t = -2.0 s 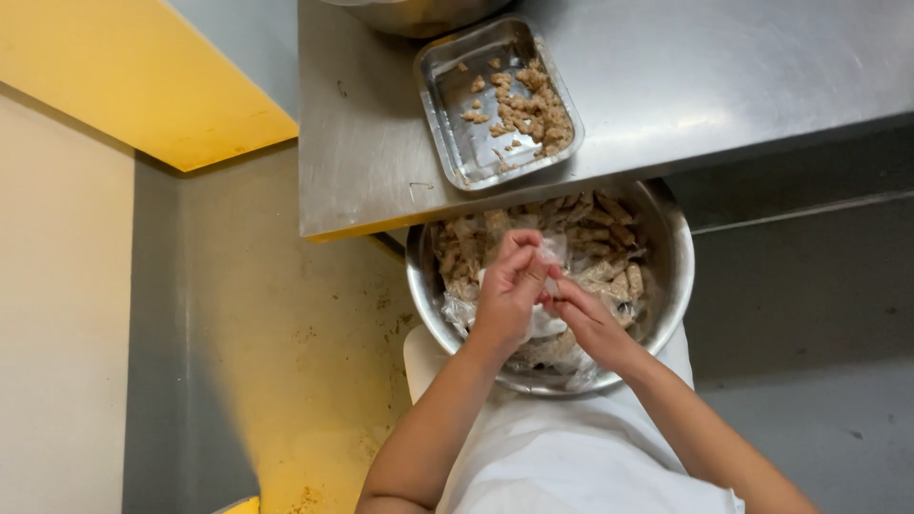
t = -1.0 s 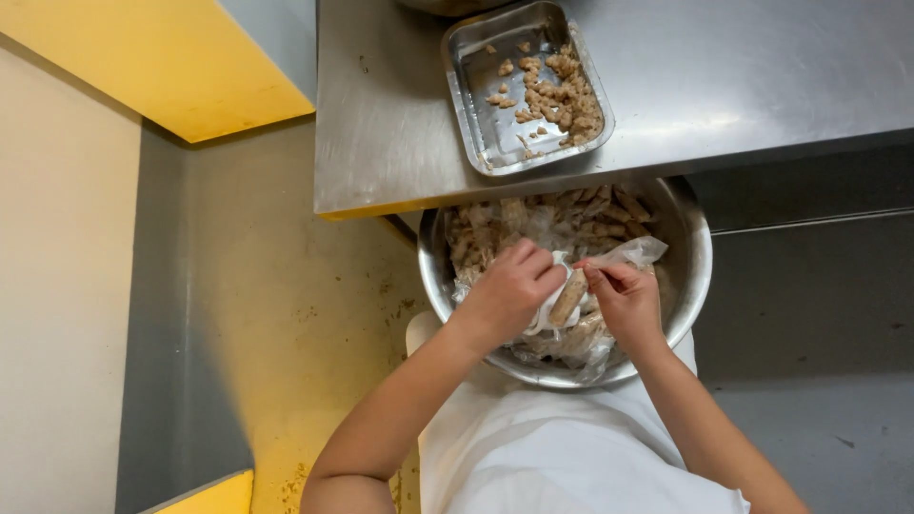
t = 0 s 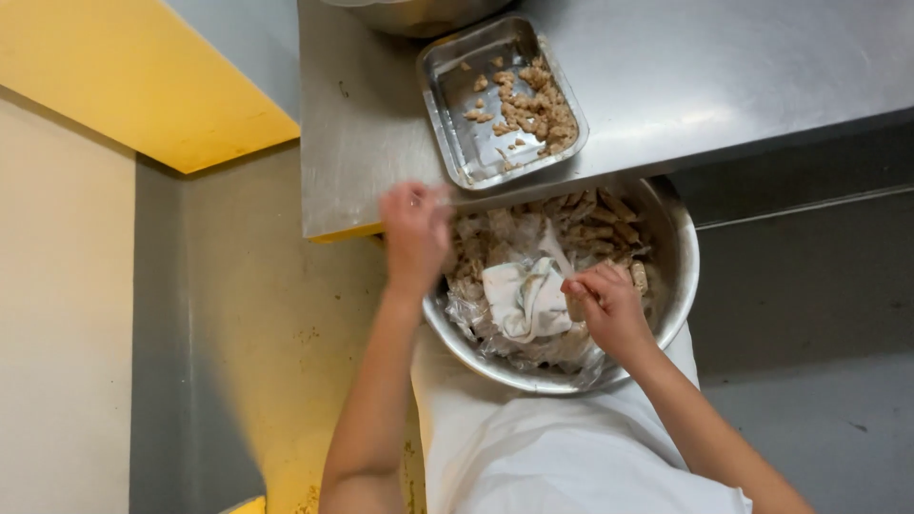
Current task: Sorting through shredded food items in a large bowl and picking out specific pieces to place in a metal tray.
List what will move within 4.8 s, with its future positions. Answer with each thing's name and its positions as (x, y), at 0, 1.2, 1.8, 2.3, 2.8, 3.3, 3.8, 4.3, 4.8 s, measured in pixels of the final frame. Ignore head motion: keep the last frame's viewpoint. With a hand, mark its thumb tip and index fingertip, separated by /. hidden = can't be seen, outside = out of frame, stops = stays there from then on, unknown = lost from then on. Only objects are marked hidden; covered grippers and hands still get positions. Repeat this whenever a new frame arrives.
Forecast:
white cloth with colored print: (526, 298) (526, 298) (526, 298) (526, 298) (566, 304) (476, 262) (469, 280) stops
plastic-wrapped food roll: (576, 304) (560, 306) (567, 328) (587, 334) (588, 327) (588, 337) hidden hidden hidden
left hand: (440, 211)/(443, 197) (548, 301)/(552, 298) (549, 322)/(551, 315) (567, 293)/(565, 282) (573, 301)/(572, 290) (480, 266)/(480, 258) (511, 163)/(495, 111) (577, 261)/(586, 262) (566, 272)/(566, 304)
right hand: (569, 284)/(564, 289) (556, 298)/(553, 295) (556, 321)/(551, 315) (571, 302)/(562, 320) (576, 310)/(574, 327) (578, 329)/(569, 337) (575, 244)/(586, 233) (568, 296)/(570, 292) (557, 289)/(533, 298)

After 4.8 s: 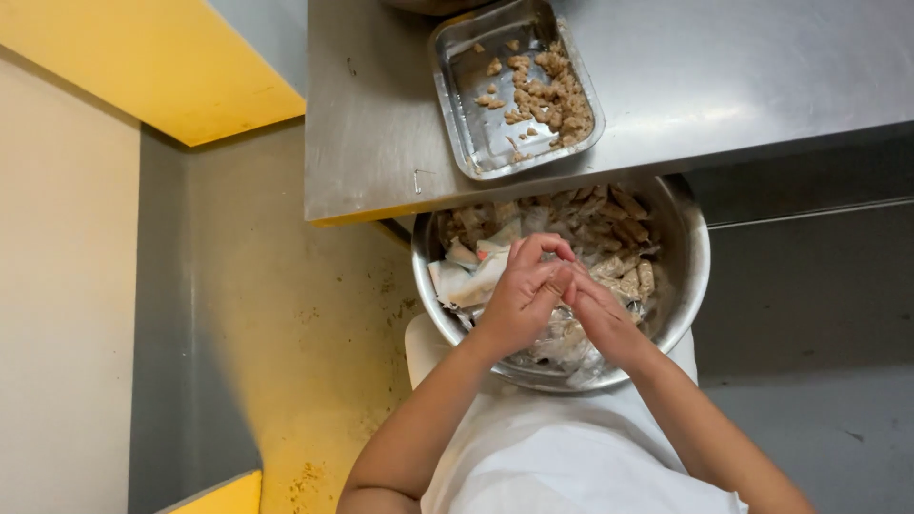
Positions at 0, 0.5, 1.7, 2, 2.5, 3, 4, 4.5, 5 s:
metal safety pin: (417, 181) (412, 206) (430, 176) (434, 168) stops
plastic-wrapped food roll: (568, 297) (571, 297) (557, 289) (560, 298) (573, 319) (570, 313) (545, 273) (564, 309) (558, 320)
left hand: (573, 270)/(570, 303) (419, 209)/(418, 186) (553, 278)/(557, 277) (430, 158)/(425, 163) (541, 266)/(557, 266) (560, 304)/(555, 296) (558, 297)/(569, 315) (553, 302)/(554, 297) (547, 313)/(545, 304)
right hand: (562, 286)/(536, 293) (562, 291)/(560, 292) (568, 269)/(563, 273) (578, 272)/(568, 288) (570, 291)/(558, 300) (567, 302)/(567, 311) (581, 260)/(569, 265) (562, 301)/(560, 294) (550, 313)/(557, 298)

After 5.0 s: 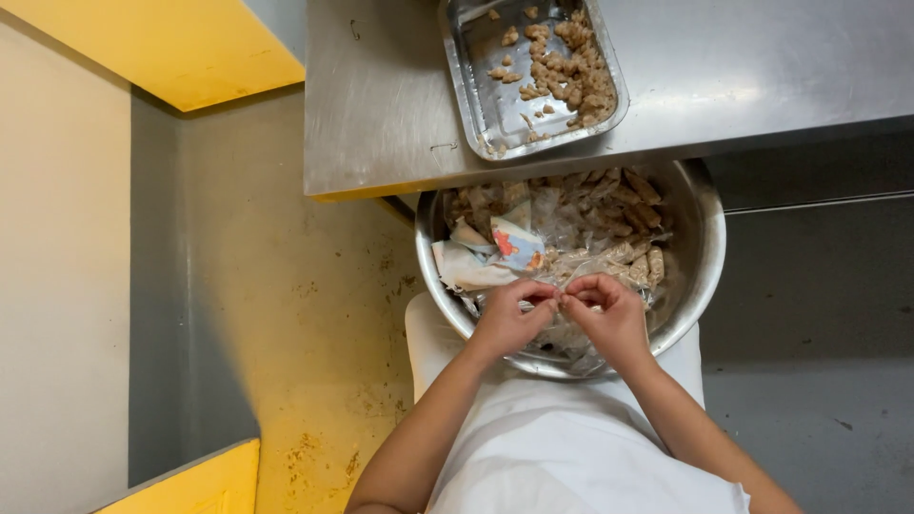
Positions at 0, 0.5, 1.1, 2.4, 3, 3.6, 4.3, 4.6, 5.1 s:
white cloth with colored print: (486, 254) (486, 254) (505, 263) (495, 271) stops
plastic-wrapped food roll: hidden hidden hidden (600, 279) (561, 303) (563, 281) (569, 272) (584, 283) (647, 300)
left hand: (556, 302)/(554, 293) (538, 259)/(538, 256) (522, 264)/(531, 295) (606, 248)/(627, 258) (485, 197)/(486, 195) (545, 258)/(544, 269) (435, 138)/(436, 120) (575, 267)/(584, 252) (492, 163)/(477, 129)
right hand: (559, 303)/(567, 288) (563, 298)/(550, 296) (549, 317)/(543, 325) (590, 271)/(573, 258) (563, 296)/(555, 312) (585, 256)/(588, 252) (588, 267)/(575, 270) (580, 270)/(570, 274) (637, 293)/(633, 292)

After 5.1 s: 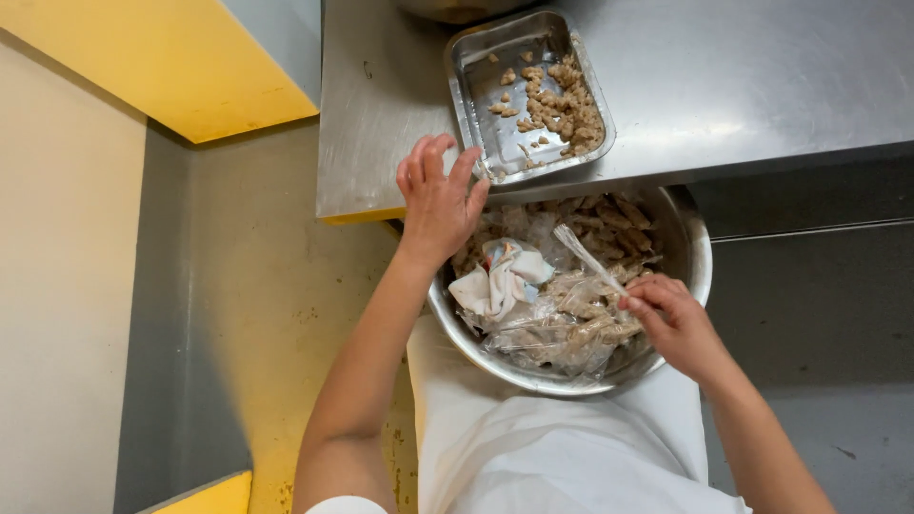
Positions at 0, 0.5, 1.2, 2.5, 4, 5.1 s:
rectangular metal tray of food bits: (530, 99) (530, 99) (530, 99) (530, 99) (515, 104) (509, 105)
plastic-wrapped food roll: (637, 310) (549, 276) (566, 315) (562, 347) (570, 344) (560, 305)
left hand: (490, 183)/(476, 153) (565, 297)/(573, 309) (549, 305)/(550, 309) (446, 190)/(452, 135) (457, 142)/(458, 104) (510, 276)/(505, 242)
right hand: (628, 304)/(624, 303) (568, 269)/(564, 265) (556, 305)/(553, 303) (562, 318)/(551, 324) (569, 317)/(560, 324) (552, 295)/(548, 295)

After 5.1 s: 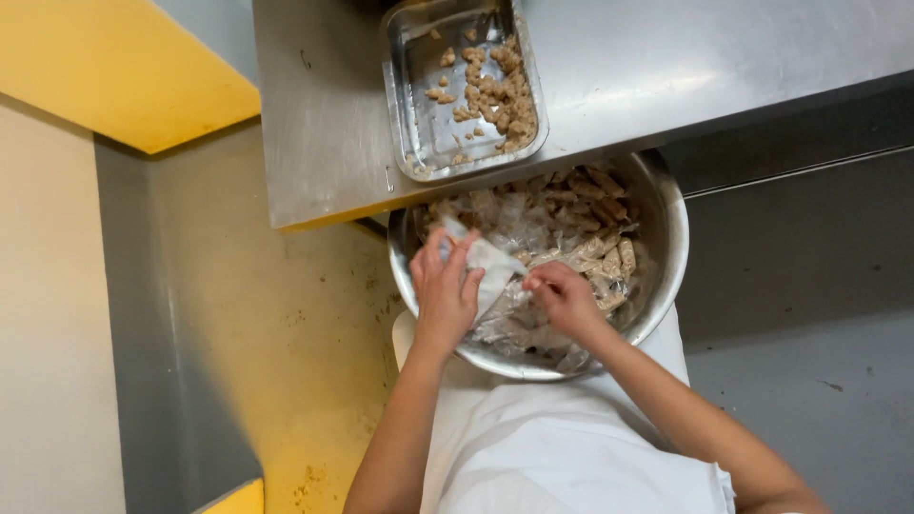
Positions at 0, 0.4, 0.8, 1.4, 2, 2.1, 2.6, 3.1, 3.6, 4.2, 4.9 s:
white cloth with colored print: (477, 266) (457, 278) stops
plastic-wrapped food roll: hidden hidden (527, 255) (548, 259) (541, 303) (543, 303) (528, 289) (531, 287) (552, 299) (538, 298) (692, 282)
left hand: (482, 269)/(473, 234) (480, 198)/(479, 184) (524, 261)/(521, 234) (546, 233)/(553, 242) (411, 203)/(403, 183) (401, 208)/(394, 172) (502, 266)/(524, 260) (390, 190)/(398, 191) (525, 260)/(537, 254) (524, 301)/(519, 294) (440, 157)/(439, 161)
right hand: (530, 282)/(526, 282) (533, 212)/(539, 205) (516, 241)/(520, 246) (534, 253)/(513, 253) (537, 297)/(532, 307) (537, 296)/(527, 304) (540, 255)/(538, 256) (543, 257)/(540, 269) (543, 261)/(534, 278) (532, 294)/(530, 301) (688, 280)/(675, 301)

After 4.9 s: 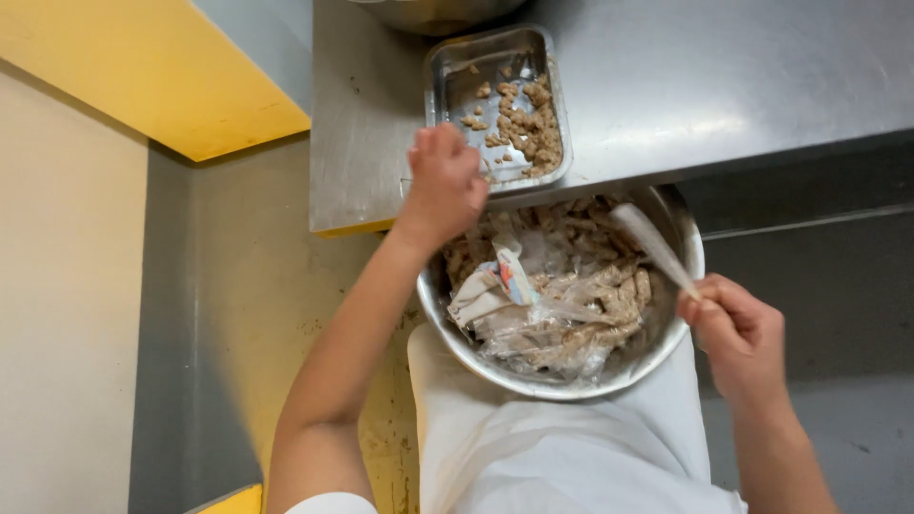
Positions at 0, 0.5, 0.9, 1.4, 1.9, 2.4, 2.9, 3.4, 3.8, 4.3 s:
white cloth with colored print: (493, 286) (493, 286) (493, 286) (493, 286) (493, 286) (510, 277) (524, 290) (463, 246) stops
plastic-wrapped food roll: (703, 306) (591, 290) (545, 300) (556, 316) (553, 324) (553, 334) (558, 332) hidden hidden hidden
plastic-wrapped food roll: hidden hidden hidden hidden hidden hidden hidden hidden (618, 308) (567, 305)
left hand: (471, 177)/(470, 181) (503, 272)/(504, 233) (525, 279)/(536, 293) (543, 310)/(542, 307) (542, 319)/(541, 309) (524, 271)/(506, 278) (537, 293)/(542, 305) (579, 307)/(587, 262) (554, 249)/(550, 225) (566, 280)/(572, 310)
right hand: (698, 304)/(685, 323) (581, 284)/(584, 288) (554, 280)/(548, 280) (552, 308)/(550, 303) (546, 321)/(544, 311) (546, 312)/(541, 309) (544, 326)/(541, 325) (605, 273)/(590, 245) (613, 290)/(604, 301) (569, 309)/(569, 327)

